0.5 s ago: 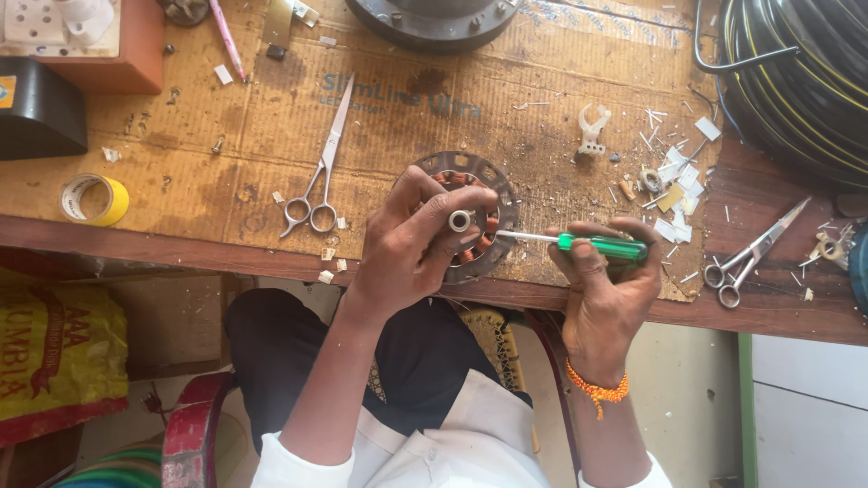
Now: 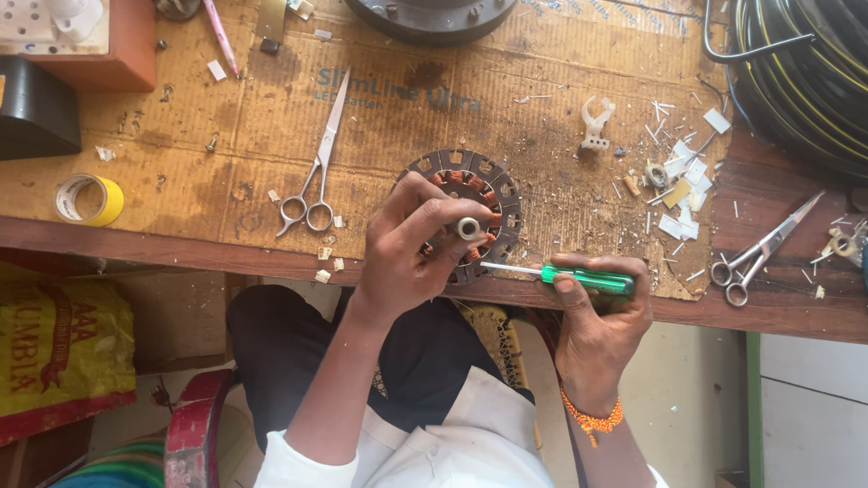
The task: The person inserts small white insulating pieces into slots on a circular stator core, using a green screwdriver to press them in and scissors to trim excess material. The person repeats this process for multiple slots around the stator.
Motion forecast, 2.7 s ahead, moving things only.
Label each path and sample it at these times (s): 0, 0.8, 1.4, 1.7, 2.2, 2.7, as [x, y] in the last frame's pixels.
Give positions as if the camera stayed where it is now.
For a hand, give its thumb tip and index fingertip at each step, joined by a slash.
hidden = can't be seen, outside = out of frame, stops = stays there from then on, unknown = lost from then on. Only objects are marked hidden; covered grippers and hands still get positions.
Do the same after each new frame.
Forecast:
green-handled screwdriver: [559, 275] [534, 297] [532, 292] [547, 304] [580, 214] [543, 197]
circular stator core with copper windings: [458, 217] [450, 217] [450, 216] [449, 217] [442, 217] [417, 210]
left hand: [485, 234]/[484, 211] [490, 229]/[484, 204] [497, 234]/[499, 206] [491, 229]/[493, 200] [441, 194]/[442, 175] [331, 222]/[318, 216]
right hand: [562, 277]/[590, 264] [528, 303]/[548, 295] [524, 294]/[537, 278] [544, 307]/[553, 291] [582, 219]/[591, 199] [611, 201]/[612, 191]

